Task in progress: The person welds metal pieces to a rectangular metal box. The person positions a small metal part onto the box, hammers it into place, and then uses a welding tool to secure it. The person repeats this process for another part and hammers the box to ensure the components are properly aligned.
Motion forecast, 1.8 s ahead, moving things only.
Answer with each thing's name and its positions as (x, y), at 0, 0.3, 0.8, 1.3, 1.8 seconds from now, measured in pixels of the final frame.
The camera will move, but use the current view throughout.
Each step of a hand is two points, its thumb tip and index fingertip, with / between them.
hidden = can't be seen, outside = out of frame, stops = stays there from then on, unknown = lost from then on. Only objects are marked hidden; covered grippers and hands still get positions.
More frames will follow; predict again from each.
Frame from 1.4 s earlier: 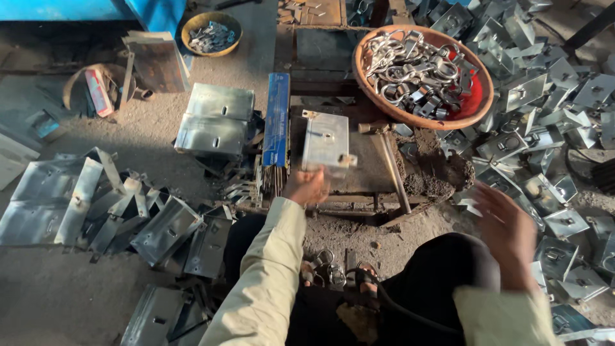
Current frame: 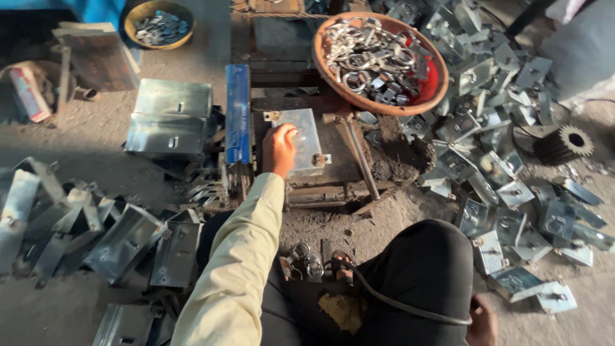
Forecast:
red and black welding electrode holder: hidden (511, 228) (451, 205) (457, 206) (462, 213)
right hand: (495, 294)/(484, 288) (540, 235)/(529, 224) (421, 227)/(464, 203) (427, 229)/(469, 212) (420, 228)/(477, 214)

